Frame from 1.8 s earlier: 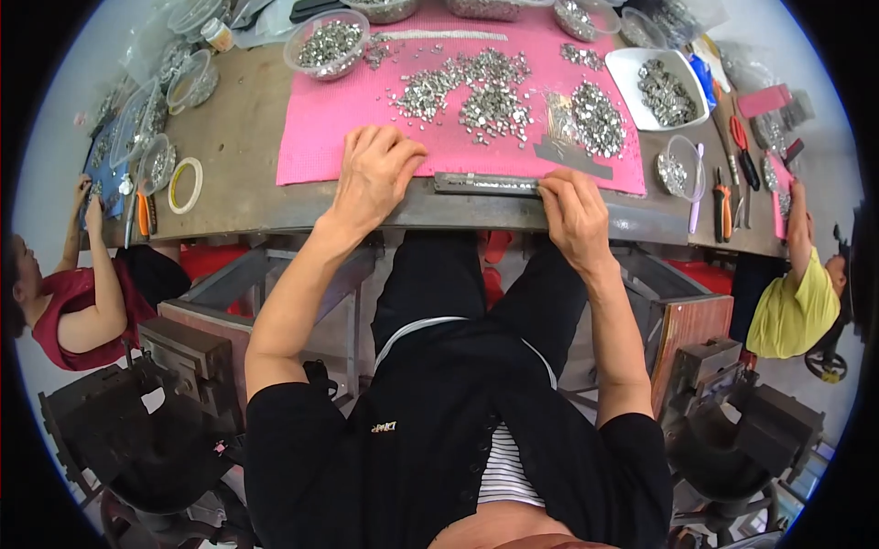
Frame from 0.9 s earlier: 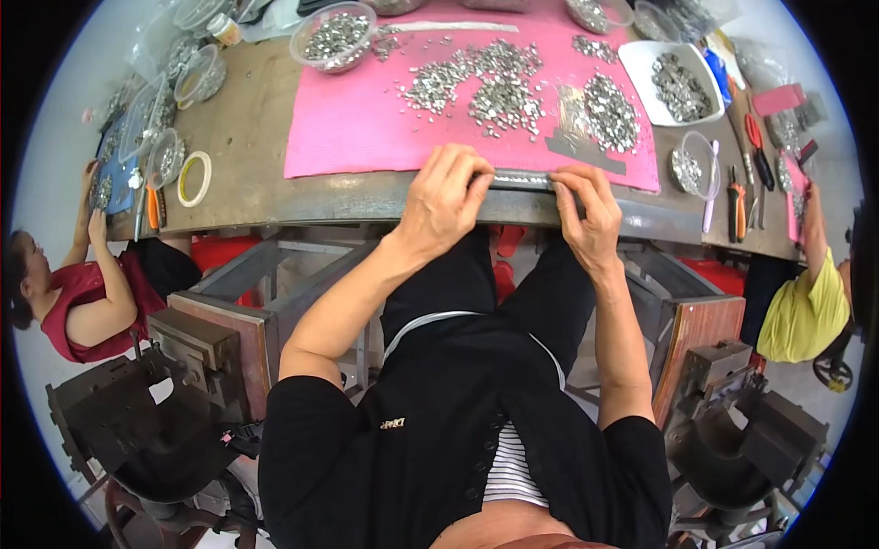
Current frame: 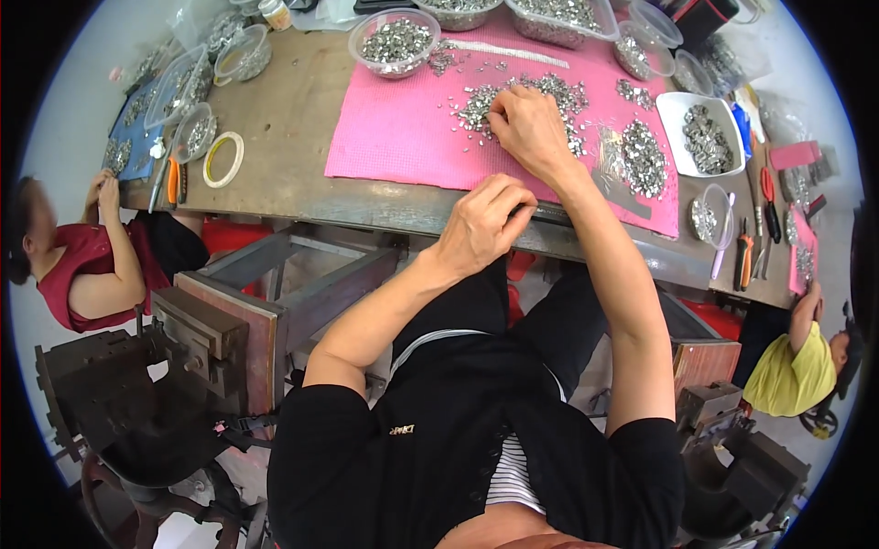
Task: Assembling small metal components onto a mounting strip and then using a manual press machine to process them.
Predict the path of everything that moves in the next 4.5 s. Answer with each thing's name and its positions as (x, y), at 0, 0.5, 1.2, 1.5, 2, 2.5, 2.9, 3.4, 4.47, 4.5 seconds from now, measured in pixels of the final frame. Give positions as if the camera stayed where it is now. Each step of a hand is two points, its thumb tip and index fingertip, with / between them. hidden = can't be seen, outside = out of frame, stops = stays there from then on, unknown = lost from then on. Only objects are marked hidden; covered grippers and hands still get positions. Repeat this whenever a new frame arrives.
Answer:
left hand: (527, 210)/(527, 202) (458, 122)/(457, 111) (487, 165)/(486, 162) (484, 170)/(484, 163) (482, 167)/(483, 162) (528, 206)/(528, 199) (530, 210)/(531, 203) (531, 211)/(534, 201) (471, 83)/(471, 79) (477, 89)/(477, 84)
right hand: (491, 113)/(500, 112) (512, 151)/(519, 149) (518, 168)/(519, 161) (547, 197)/(551, 189) (547, 209)/(551, 203) (554, 198)/(554, 189) (515, 95)/(511, 87) (505, 90)/(512, 89) (539, 173)/(541, 170) (544, 174)/(546, 171)

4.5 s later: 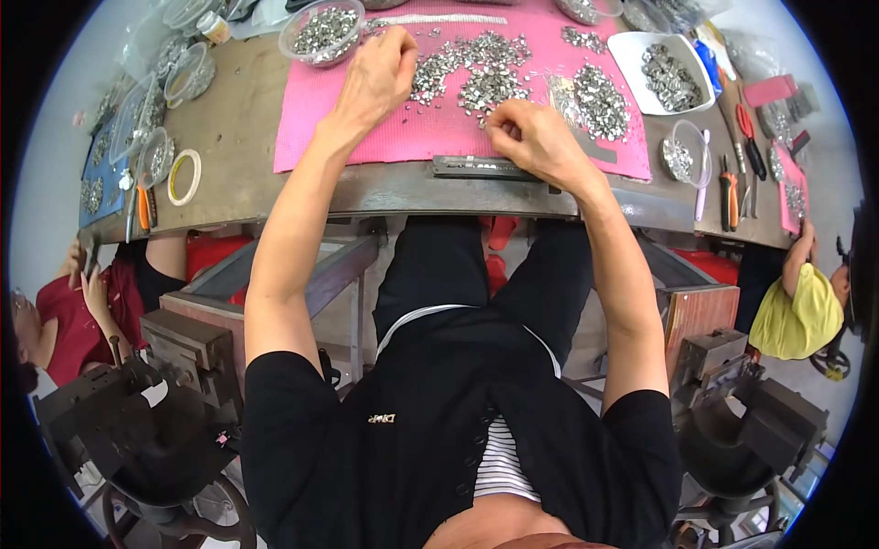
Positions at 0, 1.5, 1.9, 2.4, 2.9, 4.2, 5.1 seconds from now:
dark hinged metal jig bar: (492, 169) (509, 175) (510, 170) (512, 173) (498, 171) (503, 166) (506, 168)
left hand: (413, 59)/(412, 54) (494, 175)/(496, 164) (495, 177)/(498, 167) (497, 177)/(501, 161) (422, 53)/(421, 49) (475, 130)/(474, 124) (489, 181)/(491, 141)
right hand: (494, 131)/(496, 128) (517, 122)/(515, 116) (445, 41)/(441, 38) (468, 53)/(470, 47) (527, 137)/(529, 133) (574, 161)/(571, 152) (547, 168)/(553, 153)

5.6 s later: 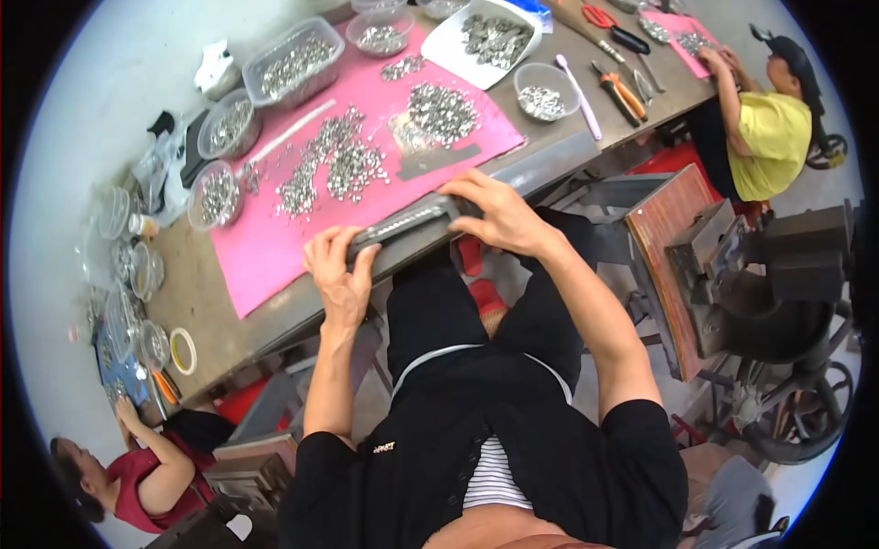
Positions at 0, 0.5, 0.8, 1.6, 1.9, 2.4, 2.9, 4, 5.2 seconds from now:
dark hinged metal jig bar: (404, 225) (686, 238) (701, 248) (710, 254) (708, 256) (716, 250) (716, 251) (713, 252) (709, 265)
dark press handwheel with rag: (794, 405) (794, 405) (794, 405) (818, 375) (816, 376) (813, 380) (810, 382) (809, 385) (786, 403)
left hand: (378, 244)/(362, 226) (668, 202)/(679, 187) (708, 215)/(717, 212) (717, 276)/(716, 236) (696, 291)/(712, 239) (706, 288)/(722, 255) (708, 279)/(718, 265) (701, 289)/(716, 249) (717, 248)/(737, 228)
right hand: (461, 227)/(449, 189) (692, 286)/(709, 282) (687, 277)/(707, 292) (761, 437)/(755, 441) (786, 445)/(779, 453) unknown

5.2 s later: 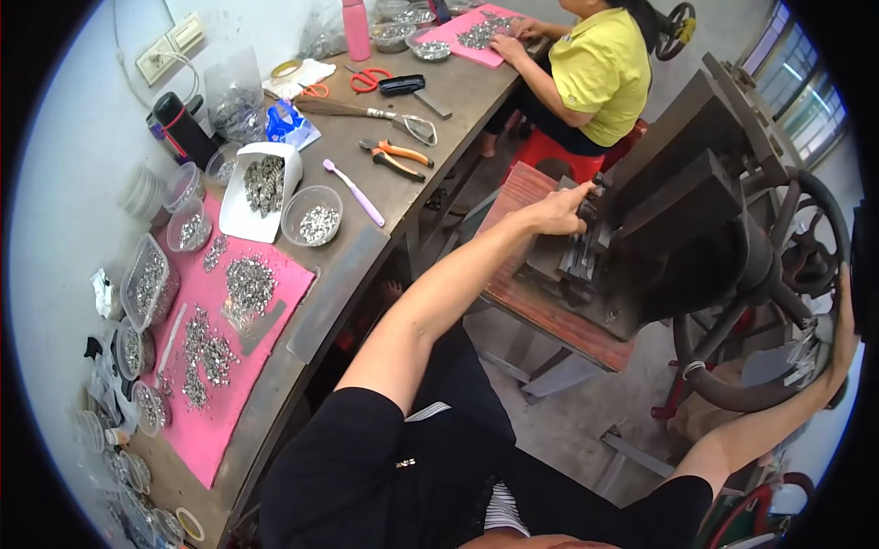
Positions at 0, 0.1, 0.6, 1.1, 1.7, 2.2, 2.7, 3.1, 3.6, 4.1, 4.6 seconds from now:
dark hinged metal jig bar: (582, 247) (570, 246) (482, 287) (274, 371) stops
dark press handwheel with rag: (765, 285) (747, 274) (765, 311) stops
left hand: (575, 230)/(591, 192) (560, 246)/(572, 203) (464, 300)/(461, 279) (271, 393)/(257, 383) (253, 425)/(233, 419) (253, 439)/(255, 428) (264, 394)/(241, 386) (249, 365)/(243, 358) (250, 309)/(247, 307) (243, 338)/(241, 334) (252, 355)/(247, 353)
right hand: (845, 316)/(849, 311) (825, 300)/(832, 293) (525, 317)/(543, 260) (296, 354)/(280, 340) (288, 361)/(268, 336) (286, 361)/(270, 337) (271, 348)/(266, 348) (262, 229)/(258, 227) (278, 300)/(277, 294) stops

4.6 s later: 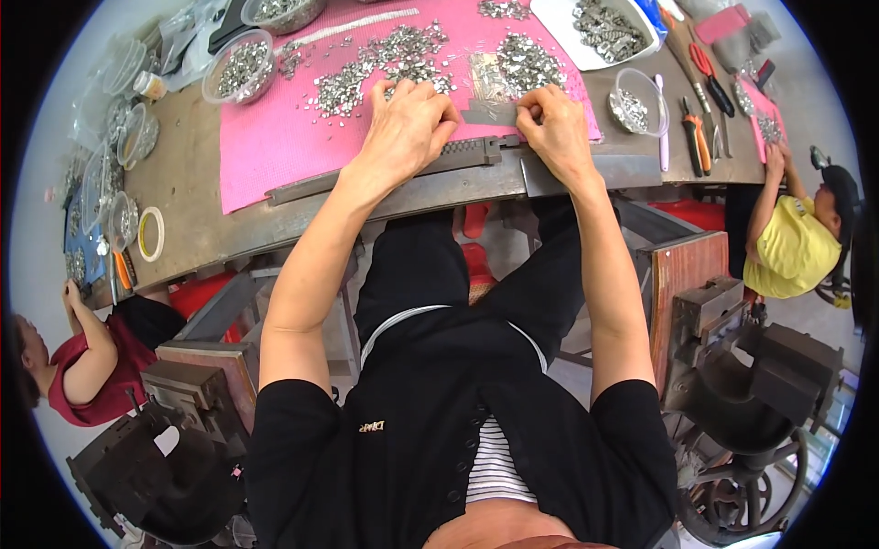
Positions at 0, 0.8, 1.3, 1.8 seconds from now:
small silver metal link: hidden (494, 136) (531, 108) (531, 112)
left hand: (449, 123)/(446, 116) (462, 149)/(463, 139) (454, 144)/(449, 126) (445, 140)/(449, 127)
right hand: (523, 108)/(525, 104) (505, 141)/(501, 131) (546, 120)/(539, 108) (543, 117)/(541, 109)

